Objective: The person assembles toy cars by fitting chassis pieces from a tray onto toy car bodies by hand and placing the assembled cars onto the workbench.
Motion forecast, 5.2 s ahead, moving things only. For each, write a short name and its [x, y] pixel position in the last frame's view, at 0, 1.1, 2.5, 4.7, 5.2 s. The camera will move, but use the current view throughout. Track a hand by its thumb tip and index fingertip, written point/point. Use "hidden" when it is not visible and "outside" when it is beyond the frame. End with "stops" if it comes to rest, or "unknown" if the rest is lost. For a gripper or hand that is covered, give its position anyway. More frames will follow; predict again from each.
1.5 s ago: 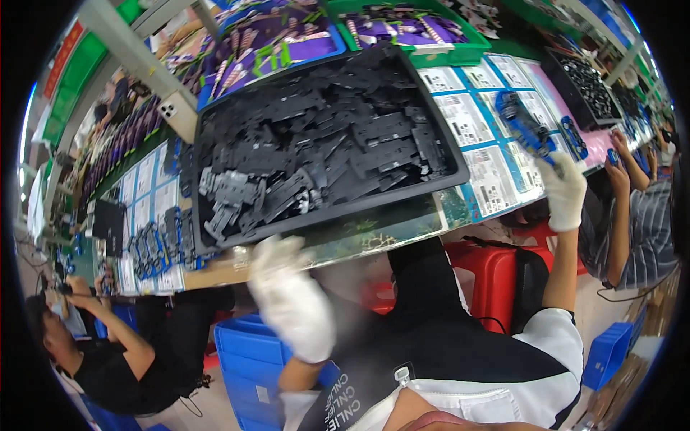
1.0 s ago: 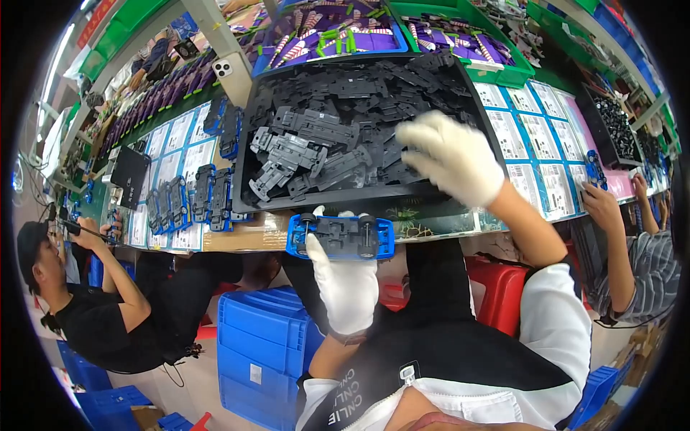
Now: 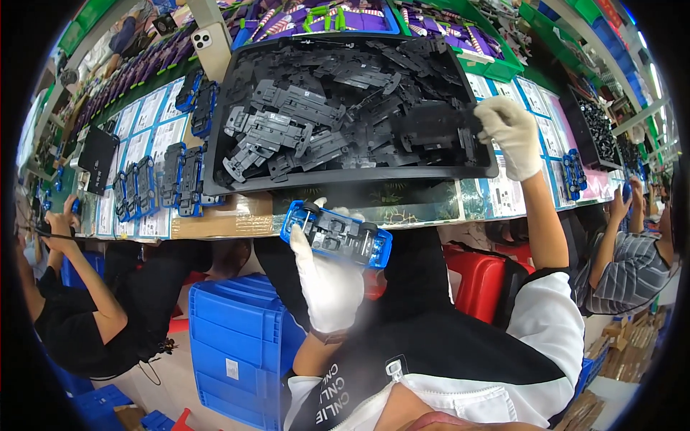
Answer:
blue toy car body: [336, 234] [350, 227] [327, 218] [128, 202] [125, 199]
black plastic chassis piece: hidden [411, 125] [329, 215] [128, 200] [125, 197]
left hand: [285, 231]/[324, 207] [281, 228]/[330, 201] [296, 209]/[303, 191] [122, 188]/[116, 185] [108, 210]/[100, 203]
right hand: [480, 110]/[477, 109] [411, 155]/[394, 129] [363, 252]/[365, 200] [468, 200]/[464, 197] [566, 198]/[573, 199]

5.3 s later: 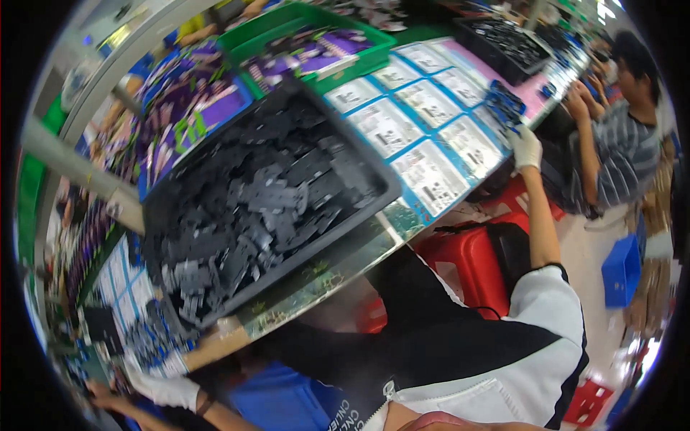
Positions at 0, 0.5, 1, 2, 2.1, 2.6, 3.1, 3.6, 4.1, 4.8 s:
blue toy car body: [498, 116] [321, 263] [258, 339] [271, 331] [270, 331] [268, 331] [271, 335] [294, 380] [248, 377] [140, 363]
black plastic chassis piece: hidden hidden hidden [266, 177] [257, 157] [268, 323] [270, 335] [295, 381] [248, 377] [140, 361]
left hand: [142, 369]/[129, 361] [272, 317]/[280, 265] [237, 345]/[248, 312] [238, 343]/[259, 304] [237, 347]/[256, 306] [248, 349]/[255, 305] [253, 341]/[244, 323] [301, 364]/[265, 366] [261, 358]/[228, 356] [146, 363]/[142, 363]
right hand: [511, 132]/[516, 129] [372, 280]/[372, 267] [252, 192]/[230, 160] [290, 180]/[259, 168] [279, 177]/[250, 162] [302, 336]/[273, 324] [308, 337]/[286, 295] [334, 368]/[302, 329] [292, 358]/[268, 328] [363, 258]/[350, 253]

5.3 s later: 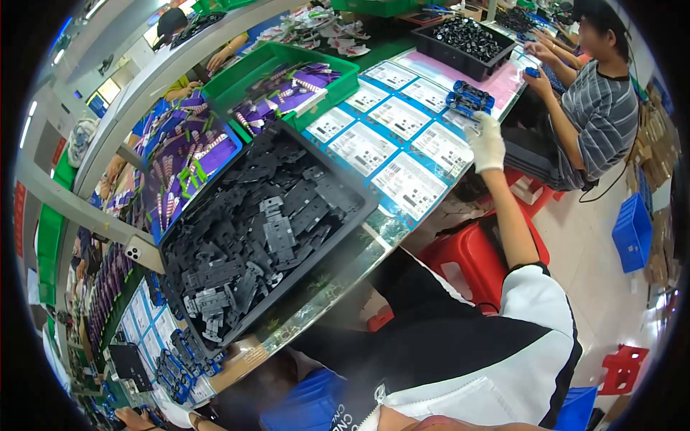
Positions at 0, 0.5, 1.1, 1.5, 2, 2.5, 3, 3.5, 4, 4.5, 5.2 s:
blue toy car body: [464, 106] [462, 111] [282, 321] [291, 331] [290, 329] [290, 322] [288, 319] [286, 319] [286, 326] [291, 335] [287, 341]
black plastic chassis piece: hidden hidden hidden [303, 218] [306, 215] [307, 215] [302, 297] [286, 316] [287, 326] [292, 337] [288, 342]
left hand: [159, 385]/[156, 384] [260, 354]/[249, 332] [260, 336]/[258, 315] [241, 351]/[266, 315] [246, 357]/[253, 316] [248, 355]/[249, 314] [251, 352]/[257, 308] [263, 341]/[257, 310] [254, 339]/[247, 323] [269, 337]/[253, 325] [262, 338]/[249, 331]
right hand: [473, 130]/[481, 118] [483, 130]/[485, 124] [316, 245]/[281, 246] [319, 220]/[290, 225] [323, 230]/[298, 222] [313, 237]/[299, 221] [308, 322]/[271, 297] [295, 336]/[263, 325] [299, 322]/[287, 294] [301, 336]/[282, 316] [297, 324]/[286, 313]

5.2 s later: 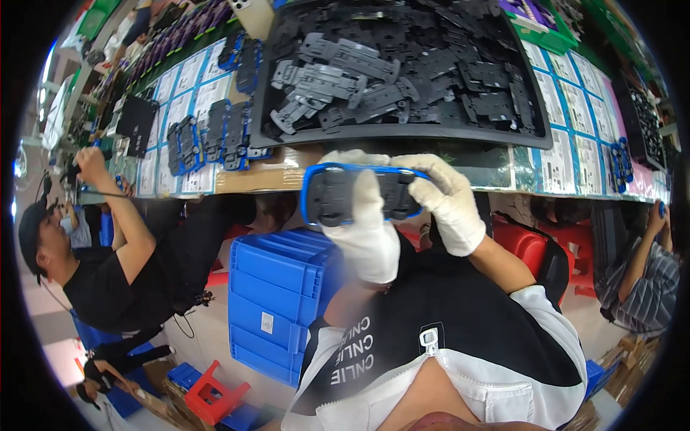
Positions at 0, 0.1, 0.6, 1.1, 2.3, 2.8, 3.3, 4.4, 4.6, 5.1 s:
blue toy car body: [364, 194] [366, 184] [370, 180] [186, 101] hidden [218, 83] stops
blue toy car body: [617, 168] [617, 168] [617, 168] [617, 168] [616, 174] [578, 134] [387, 178] [412, 185] [408, 188] [400, 186]
black plastic chassis piece: [364, 196] [366, 185] [370, 181] [186, 99] hidden [217, 82] stops
black plastic chassis piece: hidden hidden hidden hidden hidden hidden hidden [480, 65] [478, 81] [482, 85]
left hand: [365, 171]/[343, 153] [356, 167]/[348, 150] [328, 172]/[335, 152] [171, 105]/[174, 109] [197, 74]/[189, 85] [411, 152]/[422, 117] [313, 172]/[362, 138] [332, 162]/[401, 147] [326, 166]/[394, 146] [314, 173]/[386, 144]
right hand: [410, 185]/[396, 164] [412, 186]/[400, 164] [403, 198]/[400, 166] [478, 184]/[463, 168] [610, 190]/[618, 190] [586, 185]/[592, 181] [460, 91]/[444, 53] [509, 84]/[499, 45] [502, 85]/[479, 54] [483, 80]/[488, 56]

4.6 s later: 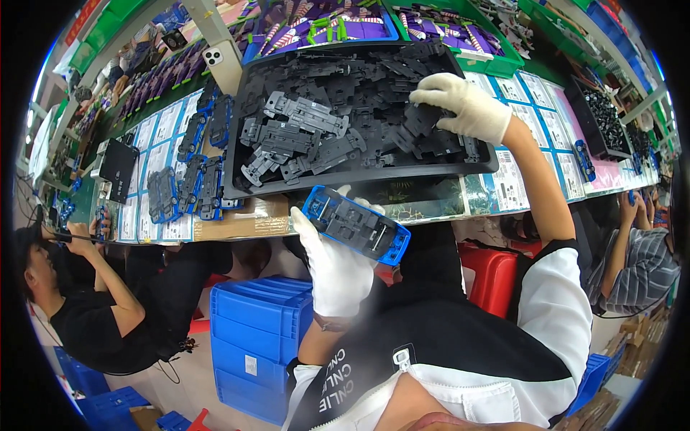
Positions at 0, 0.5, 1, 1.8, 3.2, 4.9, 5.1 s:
blue toy car body: [356, 225] [349, 224] [338, 218] [328, 214] [164, 239] [154, 204] [154, 204]
blue toy car body: [584, 161] [584, 161] [584, 161] [584, 161] [584, 161] [416, 184] [376, 192]
black plastic chassis piece: [420, 121] [426, 123] [364, 211] [333, 215] [164, 239] [153, 203] [153, 203]
left hand: [287, 213]/[346, 191] [278, 220]/[339, 190] [287, 224]/[337, 189] [307, 203]/[314, 187] [153, 241]/[154, 233] [406, 201]/[388, 159] [390, 199]/[357, 176]
right hand: [443, 120]/[419, 96] [426, 118]/[430, 94] [381, 238]/[368, 193] [369, 246]/[374, 187] [366, 247]/[357, 215] [463, 209]/[467, 195] [436, 204]/[433, 185]

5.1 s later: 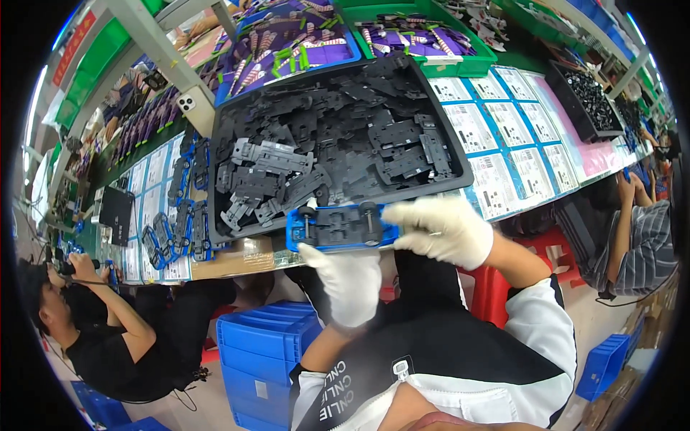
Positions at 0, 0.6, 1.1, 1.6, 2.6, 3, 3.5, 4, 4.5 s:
blue toy car body: [343, 227] [312, 248] [317, 243] [312, 241] [309, 249] [295, 256] [143, 272] [147, 255] hidden
black plastic chassis piece: hidden [396, 124] [337, 101] [317, 234] [314, 248] [300, 252] [142, 270] [146, 254] hidden
left hand: [357, 233]/[327, 211] [263, 252]/[307, 215] [273, 251]/[308, 211] [288, 259]/[302, 219] [289, 245]/[285, 224] [288, 259]/[284, 239] [137, 268]/[140, 271] [137, 255]/[135, 256] [220, 276]/[211, 264]
right hand: [407, 230]/[400, 212] [407, 138]/[388, 112] [349, 122]/[336, 85] [332, 262]/[307, 230] [347, 260]/[338, 225] [337, 253]/[328, 229] [354, 257]/[348, 253] [335, 262]/[333, 253] [421, 267]/[417, 255]

